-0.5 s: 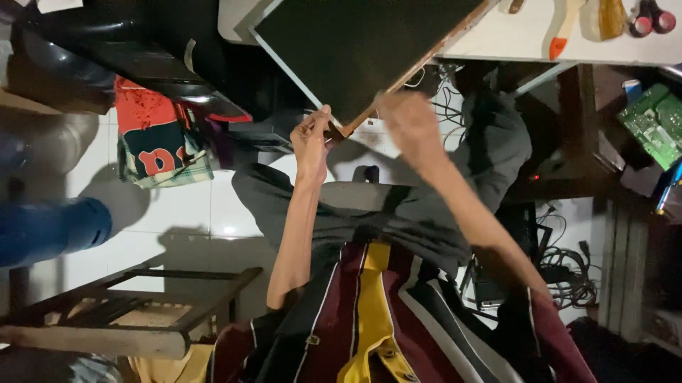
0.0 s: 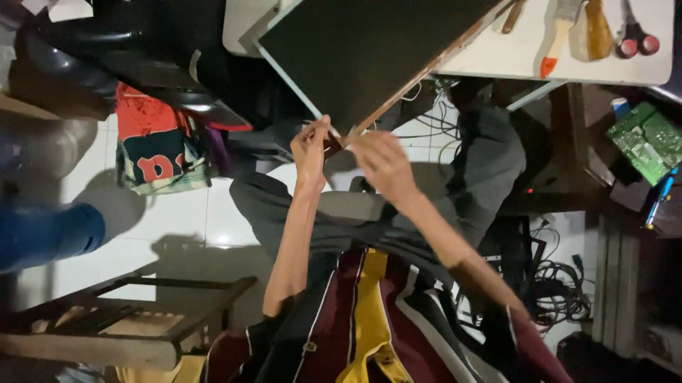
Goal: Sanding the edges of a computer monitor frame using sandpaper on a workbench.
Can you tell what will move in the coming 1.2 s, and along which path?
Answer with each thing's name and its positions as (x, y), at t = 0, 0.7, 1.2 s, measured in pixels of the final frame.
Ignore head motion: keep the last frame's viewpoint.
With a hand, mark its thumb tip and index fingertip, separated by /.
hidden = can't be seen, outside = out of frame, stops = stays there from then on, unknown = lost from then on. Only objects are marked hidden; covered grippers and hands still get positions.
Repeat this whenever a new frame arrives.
small piece of sandpaper: (351, 144) (390, 106) (415, 110)
right hand: (361, 142)/(358, 140) (393, 109)/(385, 106) (425, 117)/(418, 113)

